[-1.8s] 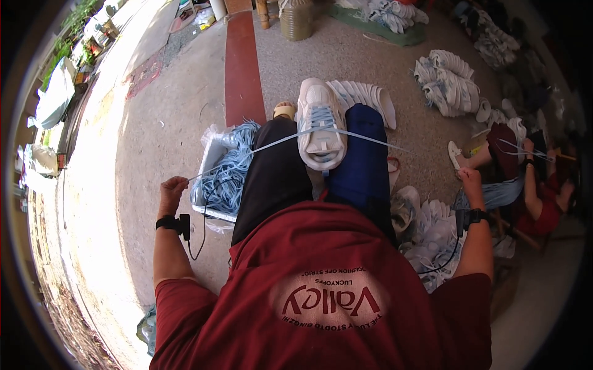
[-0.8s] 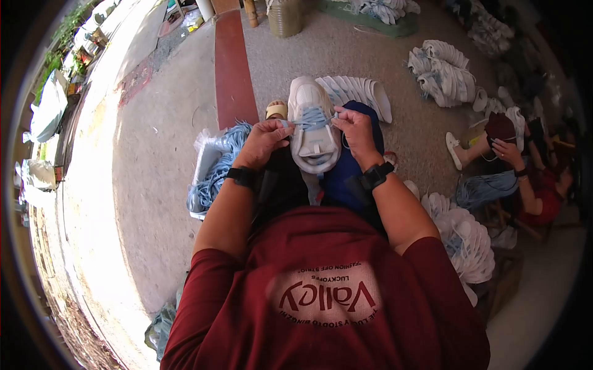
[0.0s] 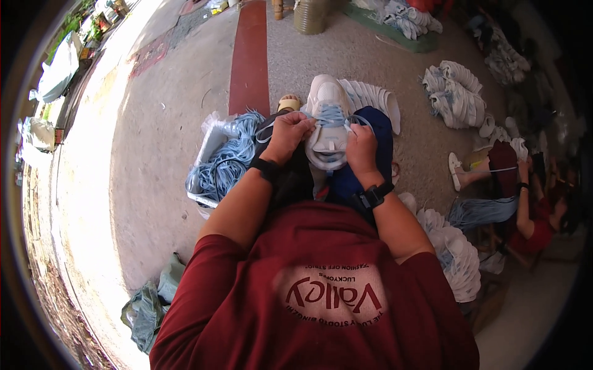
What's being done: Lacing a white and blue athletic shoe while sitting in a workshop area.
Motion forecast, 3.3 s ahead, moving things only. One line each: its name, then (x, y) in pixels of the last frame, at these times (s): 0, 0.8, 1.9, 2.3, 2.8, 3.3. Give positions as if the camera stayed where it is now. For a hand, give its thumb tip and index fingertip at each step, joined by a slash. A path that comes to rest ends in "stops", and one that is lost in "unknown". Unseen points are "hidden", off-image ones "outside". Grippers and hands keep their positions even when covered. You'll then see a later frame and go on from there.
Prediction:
left hand: (312, 119)/(309, 127) (317, 134)/(313, 130) (338, 131)/(335, 131) (336, 136)/(334, 134) (202, 175)/(202, 174) (303, 127)/(298, 126)
right hand: (348, 133)/(349, 129) (326, 130)/(327, 127) (383, 144)/(379, 149) (378, 145)/(376, 151) (424, 165)/(424, 165) (350, 126)/(351, 126)

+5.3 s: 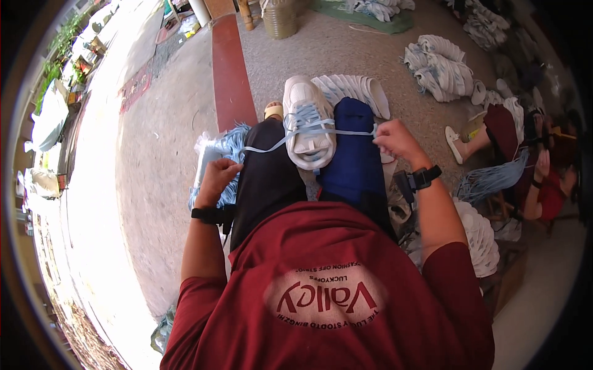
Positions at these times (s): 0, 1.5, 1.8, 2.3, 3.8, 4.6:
left hand: (240, 167)/(238, 172) (317, 134)/(312, 137) (325, 131)/(321, 131) (322, 130)/(319, 129) (297, 131)/(295, 133) (293, 141)/(286, 130)
right hand: (380, 139)/(383, 140) (327, 130)/(331, 132) (329, 131)/(331, 131) (332, 129)/(334, 129) (312, 141)/(305, 131) (325, 181)/(322, 178)

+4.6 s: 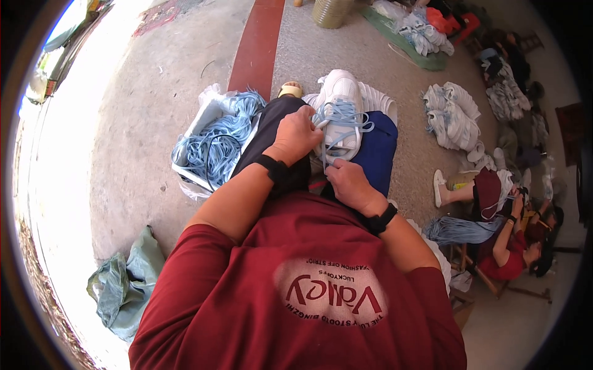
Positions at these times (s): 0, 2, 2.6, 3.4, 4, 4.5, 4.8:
white and blue athletic shoe upper: (339, 117) (344, 104) hidden hidden hidden hidden hidden
light blue shoelace: (339, 116) (344, 103) hidden hidden hidden hidden hidden
white and blue athletic shoe upper: hidden (291, 80) (349, 106) (343, 116) stops
left hand: (316, 129)/(312, 116) (277, 92)/(270, 82) (334, 152)/(336, 146) (320, 111)/(314, 96) (255, 144)/(257, 133) (242, 130)/(243, 129) (277, 117)/(280, 113)
right hand: (331, 179)/(331, 176) (324, 138)/(327, 136) (339, 111)/(356, 101) (354, 144)/(365, 127) (395, 159)/(398, 152) (393, 154)/(395, 146) (379, 137)/(383, 127)

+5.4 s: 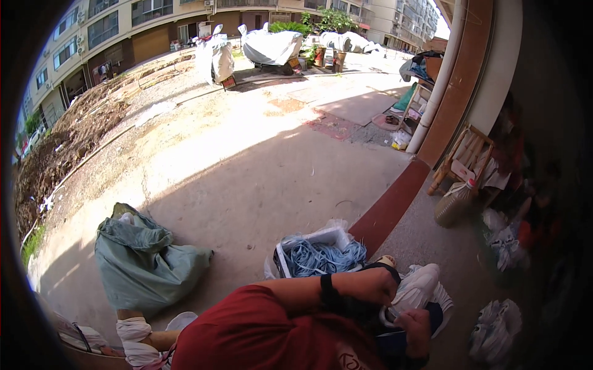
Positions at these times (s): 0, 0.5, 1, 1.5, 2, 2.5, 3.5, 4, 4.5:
light blue shoelace: (364, 278) (386, 290) (398, 297) (410, 303) (410, 289) stops
left hand: (387, 303)/(389, 300) (348, 257)/(346, 255) (410, 321)/(411, 316) (404, 298)/(404, 299) (407, 287)/(403, 287) (407, 289)/(403, 290) (410, 293)/(409, 291) (398, 285)/(400, 279) (352, 225)/(353, 226)
right hand: (401, 314)/(397, 322) (418, 322)/(416, 325) (396, 317)/(395, 318) (414, 308)/(413, 311) (413, 293)/(417, 296) (410, 293)/(414, 297) (413, 298)/(414, 295) (426, 308)/(426, 310) (443, 328)/(443, 328)

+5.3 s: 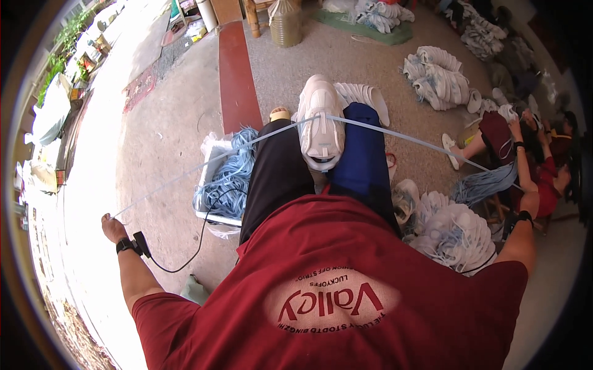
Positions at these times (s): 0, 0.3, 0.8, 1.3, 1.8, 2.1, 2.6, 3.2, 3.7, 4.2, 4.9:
light blue shoelace: (322, 116) (319, 115) (321, 115) (323, 116) (324, 116) (322, 116) (323, 113) (327, 113) (306, 122) (305, 123) (289, 130)
left hand: (111, 215)/(111, 212) (138, 234)/(140, 235) (284, 136)/(285, 147) (319, 127)/(326, 120) (317, 123)/(322, 118) (321, 128)/(323, 122) (321, 126)/(322, 122) (328, 119)/(323, 118) (334, 172)/(326, 172) (324, 158)/(312, 154) (218, 125)/(223, 127)
right hand: (531, 195)/(532, 197) (453, 166)/(456, 169) (343, 116)/(346, 117) (336, 111)/(339, 113) (331, 109)/(337, 111) (330, 110)/(334, 111) (334, 112)/(335, 112) (334, 115)/(331, 113) (335, 121)/(329, 114) (323, 135)/(322, 151) (323, 124)/(324, 120)

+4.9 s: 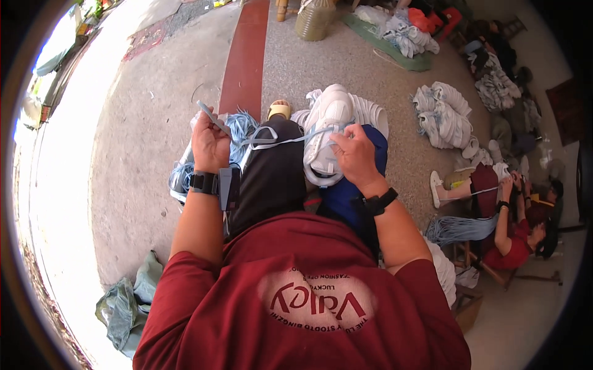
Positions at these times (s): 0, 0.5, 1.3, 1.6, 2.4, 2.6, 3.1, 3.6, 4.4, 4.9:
white and blue athletic shoe upper: (328, 134) (331, 135) (330, 134) (331, 135) (331, 136) (331, 136) (332, 135) (332, 133) (354, 147) (354, 147)
light blue shoelace: (298, 138) (324, 120) (327, 119) (329, 119) (330, 127) (330, 126) (336, 126) (362, 139) (383, 147) (359, 147)
left hand: (222, 109)/(226, 113) (317, 115)/(318, 116) (324, 120)/(320, 117) (327, 125)/(321, 121) (319, 133)/(326, 128) (319, 132)/(325, 127) (319, 129)/(319, 127) (324, 133)/(333, 127) (382, 152)/(379, 149) (355, 148)/(353, 153)
right hand: (334, 141)/(336, 137) (335, 129)/(335, 121) (337, 125)/(338, 122) (336, 121)/(335, 120) (328, 135)/(334, 132) (330, 132)/(335, 130) (326, 144)/(327, 144) (378, 146)/(370, 171) (396, 147)/(366, 142) (348, 158)/(339, 176)

